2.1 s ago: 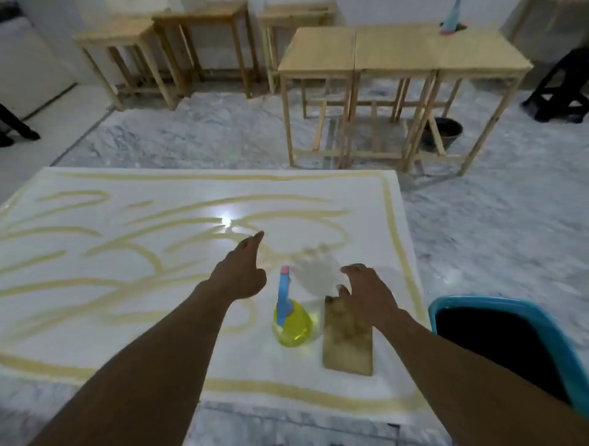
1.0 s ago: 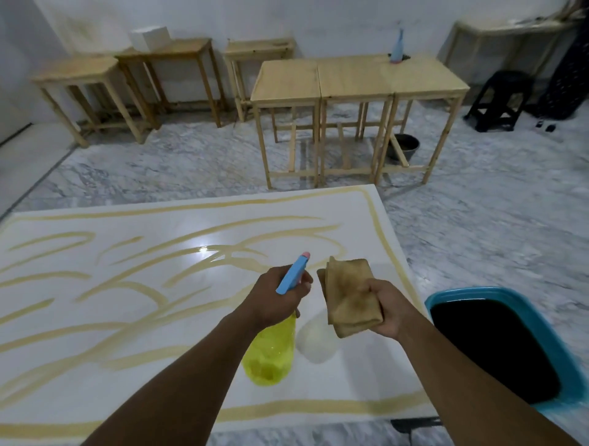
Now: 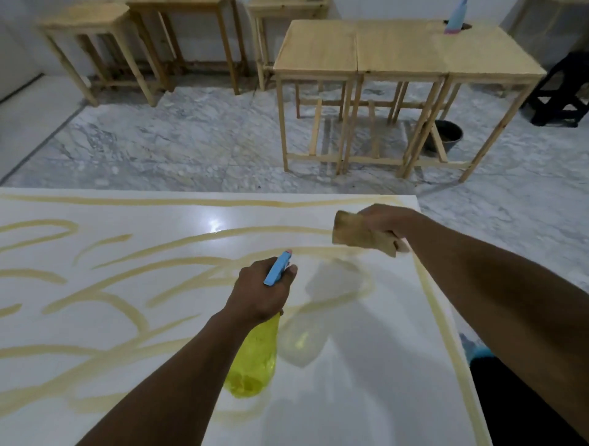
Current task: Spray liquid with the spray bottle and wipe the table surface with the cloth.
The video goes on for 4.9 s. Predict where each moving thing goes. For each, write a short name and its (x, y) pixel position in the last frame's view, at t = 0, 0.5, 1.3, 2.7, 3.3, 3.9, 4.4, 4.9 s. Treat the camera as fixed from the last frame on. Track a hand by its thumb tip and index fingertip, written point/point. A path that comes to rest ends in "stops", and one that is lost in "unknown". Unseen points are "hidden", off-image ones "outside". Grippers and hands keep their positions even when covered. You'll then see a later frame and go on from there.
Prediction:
yellow spray bottle with blue nozzle: (260, 338) (264, 332) outside outside (194, 354) (169, 404) outside (168, 356)
folded brown cloth: (364, 234) (348, 246) outside outside (301, 215) (282, 320) outside (284, 219)
left hand: (292, 262)/(288, 271) (290, 261)/(284, 277) (256, 434)/outside (211, 429)/outside (231, 294)/(222, 306) (201, 338)/(190, 356) outside (197, 292)/(187, 308)
right hand: (361, 224)/(358, 226) (346, 267)/(334, 254) (330, 436)/(316, 414) (288, 428)/(276, 409) (290, 208)/(299, 213) (280, 348)/(272, 319) (228, 428)/(215, 426) (279, 220)/(281, 219)

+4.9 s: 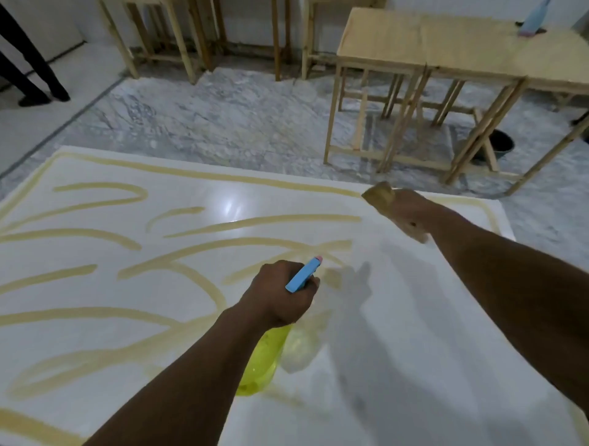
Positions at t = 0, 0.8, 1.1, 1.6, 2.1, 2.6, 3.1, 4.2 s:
yellow spray bottle with blue nozzle: (272, 337) outside outside (249, 328) (231, 350) outside (188, 400) outside
folded brown cloth: (392, 209) (355, 418) (338, 417) (372, 196) (341, 265) (252, 421) (325, 309) (251, 408)
left hand: (313, 274)/(298, 290) (277, 405)/(255, 439) (264, 428)/outside (292, 268)/(276, 285) (271, 287)/(255, 305) outside (240, 323)/(223, 342) (185, 389)/(167, 415)
right hand: (378, 210)/(377, 209) (333, 443)/(328, 397) (351, 415)/(333, 399) (374, 202)/(368, 191) (329, 283)/(325, 257) (264, 430)/(257, 414) (335, 309)/(322, 295) (224, 412)/(226, 376)

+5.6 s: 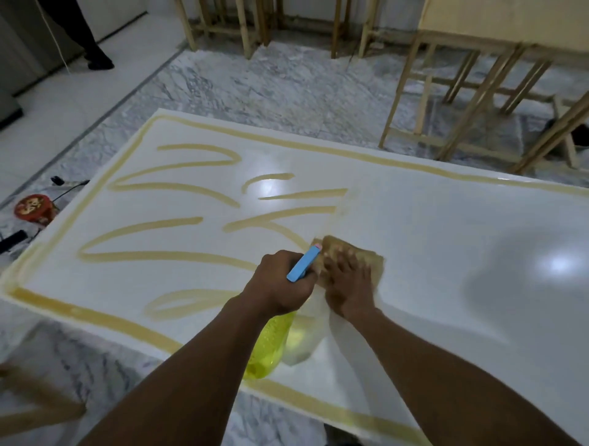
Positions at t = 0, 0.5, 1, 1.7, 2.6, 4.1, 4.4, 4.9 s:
yellow spray bottle with blue nozzle: (276, 323) (198, 433) (258, 286) (216, 304) (184, 360) (97, 382) (158, 330) (219, 249)
folded brown cloth: (349, 264) (314, 329) (364, 197) (318, 239) (282, 261) (216, 291) (270, 257) (343, 162)
left hand: (313, 267)/(298, 282) (253, 354)/(230, 374) (299, 232)/(283, 249) (251, 250)/(233, 266) (230, 298)/(217, 310) (145, 307)/(137, 325) (204, 270)/(197, 283) (255, 202)/(245, 215)
right hand: (331, 283)/(327, 256) (326, 313)/(312, 305) (369, 203)/(356, 190) (303, 257)/(297, 240) (294, 265)/(279, 256) (229, 283)/(219, 275) (276, 261)/(271, 249) (347, 170)/(342, 161)

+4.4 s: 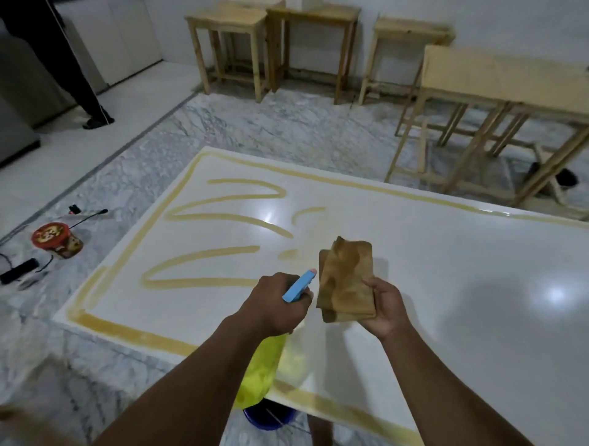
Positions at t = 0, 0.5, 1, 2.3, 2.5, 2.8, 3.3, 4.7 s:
yellow spray bottle with blue nozzle: (269, 346) (301, 272) (252, 298) (207, 329) (234, 291) (259, 273) (227, 310) (277, 279)
folded brown cloth: (347, 280) (384, 197) (332, 278) (323, 248) (342, 183) (339, 204) (299, 275) (370, 212)
left hand: (307, 290)/(298, 302) (329, 230)/(319, 242) (283, 253)/(274, 266) (249, 278)/(238, 291) (270, 245)/(260, 259) (284, 232)/(278, 244) (261, 265)/(251, 277) (307, 240)/(296, 252)
right hand: (356, 284)/(344, 273) (389, 204)/(382, 196) (322, 296)/(311, 280) (327, 240)/(322, 237) (347, 190)/(340, 189) (333, 216)/(328, 207) (290, 299)/(280, 273) (355, 223)/(355, 214)

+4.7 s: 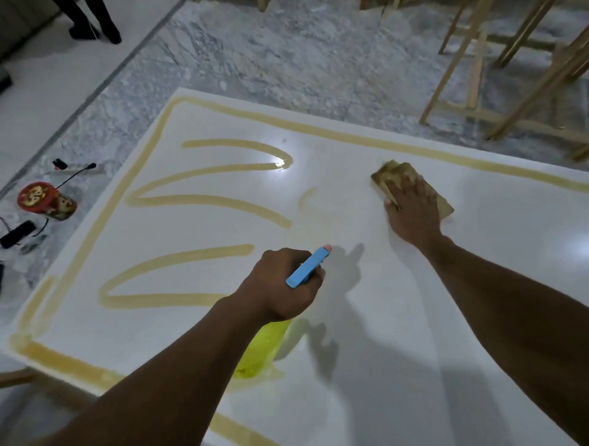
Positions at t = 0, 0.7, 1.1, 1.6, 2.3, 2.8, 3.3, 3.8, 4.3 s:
yellow spray bottle with blue nozzle: (270, 329) outside outside (163, 368) outside outside (58, 398) (128, 246) (110, 249)
folded brown cloth: (411, 190) (243, 362) (259, 342) (310, 140) (216, 377) (197, 343) (217, 253) (262, 124) (248, 210)
left hand: (317, 263)/(301, 281) (192, 365)/(177, 383) (217, 372)/(189, 404) (212, 282)/(200, 300) (95, 416)/(93, 432) outside (108, 307)/(94, 328) (165, 180)/(157, 199) (151, 192)/(142, 210)
right hand: (388, 208)/(387, 191) (248, 353)/(235, 343) (278, 317)/(248, 315) (310, 148)/(308, 144) (202, 402)/(192, 367) (206, 348)/(203, 318) (217, 248)/(214, 237) (271, 134)/(254, 121) (242, 237)/(238, 215)

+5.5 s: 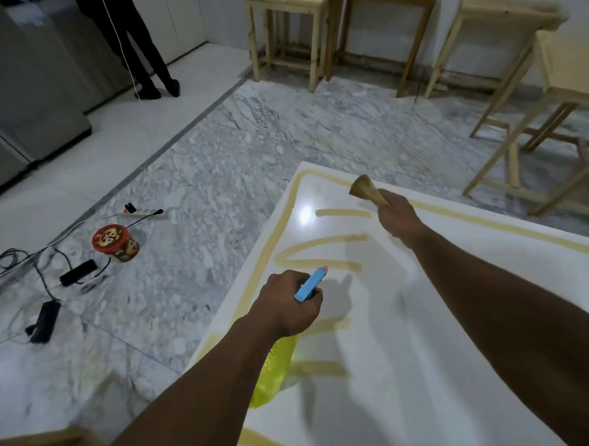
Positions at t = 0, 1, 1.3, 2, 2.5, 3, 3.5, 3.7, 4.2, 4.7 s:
yellow spray bottle with blue nozzle: (281, 346) (254, 311) (253, 292) (231, 357) outside outside outside outside (484, 443) (455, 390)
folded brown cloth: (370, 193) (337, 250) (330, 192) (303, 317) outside outside outside outside (585, 315) (496, 272)
left hand: (318, 289)/(301, 303) (285, 260)/(275, 274) (285, 242)/(274, 256) (260, 297)/(251, 312) outside outside outside outside (520, 369)/(499, 388) (473, 321)/(452, 337)
right hand: (383, 207)/(369, 191) (347, 255)/(337, 250) (338, 200)/(330, 188) (298, 344)/(280, 316) outside/(412, 429) outside outside outside (586, 274)/(569, 296) (489, 275)/(480, 255)

